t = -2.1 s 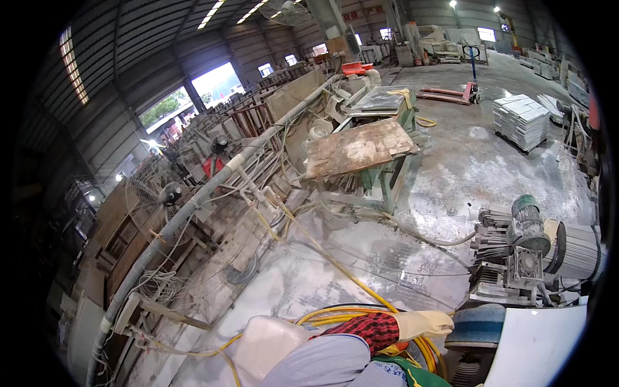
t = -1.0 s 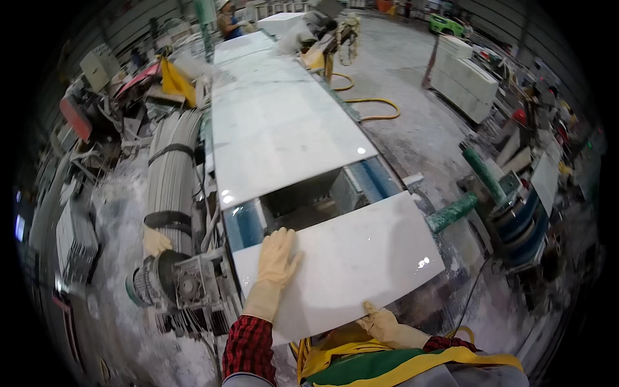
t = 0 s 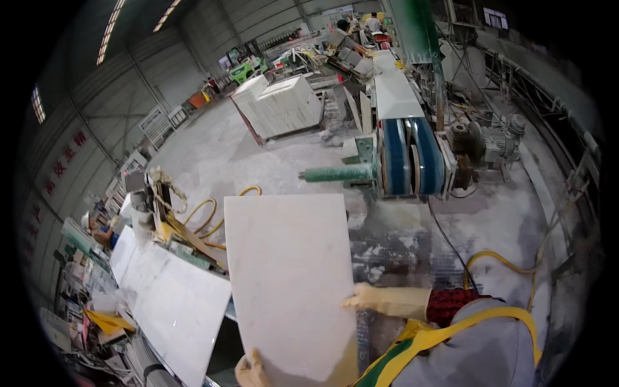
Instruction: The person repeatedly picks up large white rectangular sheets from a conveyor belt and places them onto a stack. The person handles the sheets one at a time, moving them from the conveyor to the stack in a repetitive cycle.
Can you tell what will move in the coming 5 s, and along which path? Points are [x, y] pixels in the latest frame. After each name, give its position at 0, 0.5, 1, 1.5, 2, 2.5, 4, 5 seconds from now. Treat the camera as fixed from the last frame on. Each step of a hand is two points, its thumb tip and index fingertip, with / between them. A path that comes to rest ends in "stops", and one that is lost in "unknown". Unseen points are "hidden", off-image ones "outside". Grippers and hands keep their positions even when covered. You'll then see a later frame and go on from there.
white marble slab: [292, 288] [387, 206] [410, 176] [407, 145] [406, 146] [407, 136] [415, 140] [406, 136]
left hand: [254, 350]/[252, 353] [343, 248]/[349, 256] [377, 201]/[378, 212] [378, 180]/[380, 190] [379, 175]/[380, 183] [382, 164]/[375, 176] [396, 168]/[400, 159] [318, 307]/[307, 302]
right hand: [338, 304]/[338, 301] [408, 204]/[406, 204] [439, 195]/[440, 182] [443, 183]/[438, 177] [437, 186]/[436, 192] [438, 182]/[438, 189] [401, 190]/[399, 177] [444, 180]/[439, 174]

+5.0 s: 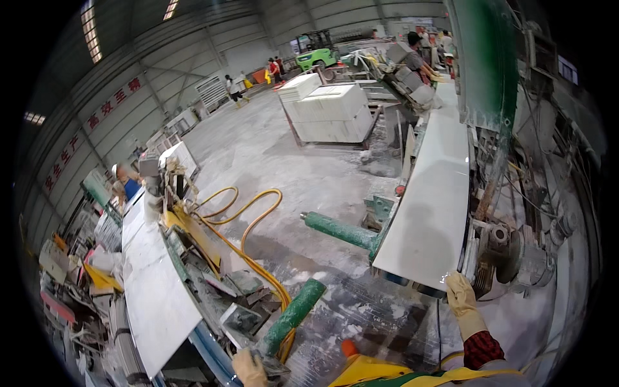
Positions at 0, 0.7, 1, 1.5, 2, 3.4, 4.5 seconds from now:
white marble slab: [426, 227] [406, 220] stops
left hand: [258, 358]/[249, 350] outside/[225, 384] outside outside outside [178, 386]/[168, 380] outside/[168, 382]
right hand: [449, 291]/[448, 281] [275, 363]/[268, 357] [225, 374]/[221, 369] [205, 346]/[201, 339] [206, 341]/[201, 331] [208, 338]/[201, 327] [211, 339]/[206, 329]

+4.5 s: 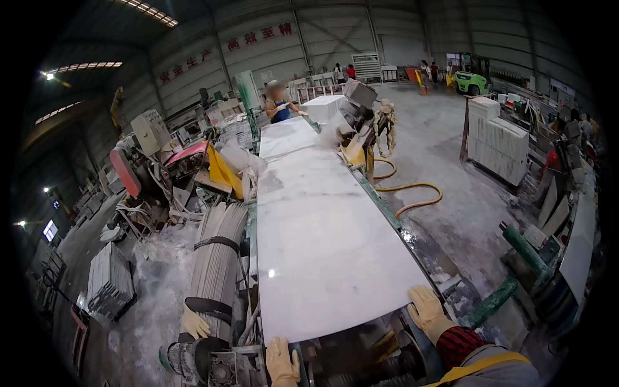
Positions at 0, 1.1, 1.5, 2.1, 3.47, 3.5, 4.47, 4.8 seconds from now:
left hand: [297, 352]/[284, 340] [296, 353]/[284, 339] [295, 353]/[282, 340] [287, 356]/[273, 342] [291, 357]/[276, 348] [291, 357]/[276, 348] [290, 360]/[274, 350] [295, 364]/[278, 353]
right hand: [413, 307]/[413, 294] [413, 309]/[414, 296] [411, 311]/[414, 298] [406, 315]/[409, 301] [410, 319]/[412, 304] [410, 319]/[412, 304] [412, 321]/[415, 306] [413, 322]/[416, 307]

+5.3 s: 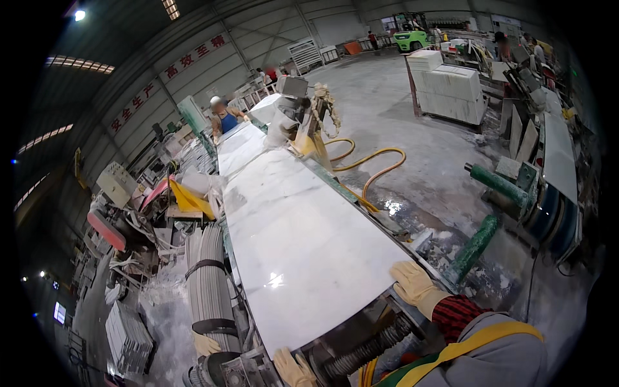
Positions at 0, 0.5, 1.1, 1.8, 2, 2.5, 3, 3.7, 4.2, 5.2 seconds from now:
white marble slab: [321, 281] [321, 281] [321, 281] [321, 281] [321, 281] [321, 281] [326, 291] [321, 299] [330, 300] [353, 340]
left hand: [299, 355]/[283, 348] [298, 357]/[285, 351] [300, 359]/[286, 353] [301, 362]/[287, 354] [300, 362]/[287, 355] [300, 365]/[288, 358] [303, 369]/[287, 361] [307, 369]/[293, 362] [305, 368]/[291, 362] outside
right hand: [397, 285]/[394, 271] [398, 286]/[395, 273] [399, 288]/[396, 273] [401, 290]/[398, 275] [401, 290]/[398, 275] [397, 282]/[392, 267] [367, 257]/[363, 243] [386, 273]/[381, 259] [379, 328]/[377, 319] [395, 346]/[388, 348]

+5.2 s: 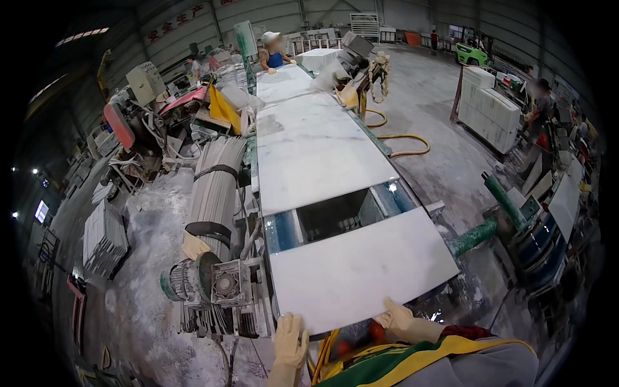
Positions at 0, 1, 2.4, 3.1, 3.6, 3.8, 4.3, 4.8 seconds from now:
white marble slab: [358, 271] [377, 274] [543, 261] [547, 253] [554, 238] [552, 239] stops
left hand: [306, 332]/[298, 316] [318, 256]/[312, 236] [497, 251]/[489, 258] [520, 239]/[511, 246] [527, 233]/[518, 240] stops
right hand: [386, 296]/[377, 297] [373, 313]/[368, 317] [533, 275]/[532, 274] [539, 274]/[537, 282] [543, 283]/[546, 277] [535, 288]/[534, 285] [536, 288]/[532, 290] [533, 291]/[528, 295]

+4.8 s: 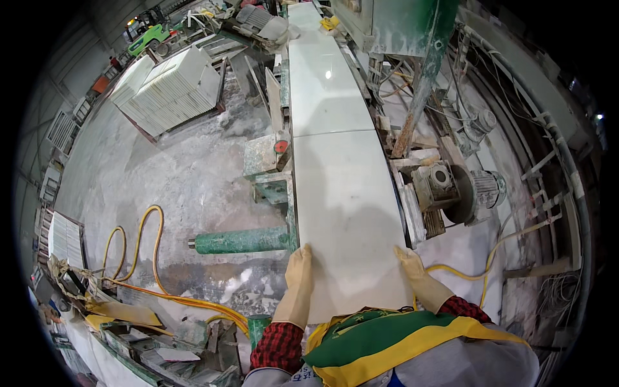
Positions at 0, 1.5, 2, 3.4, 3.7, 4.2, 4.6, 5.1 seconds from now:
white marble slab: [350, 221] [337, 200] [335, 213] [347, 227] stops
left hand: [305, 246]/[305, 251] [311, 279]/[327, 283] [307, 279]/[318, 276] outside outside outside outside outside
right hand: [394, 250]/[392, 250] [363, 243]/[362, 214] [321, 295]/[310, 281] [351, 345]/[341, 341] outside outside outside outside

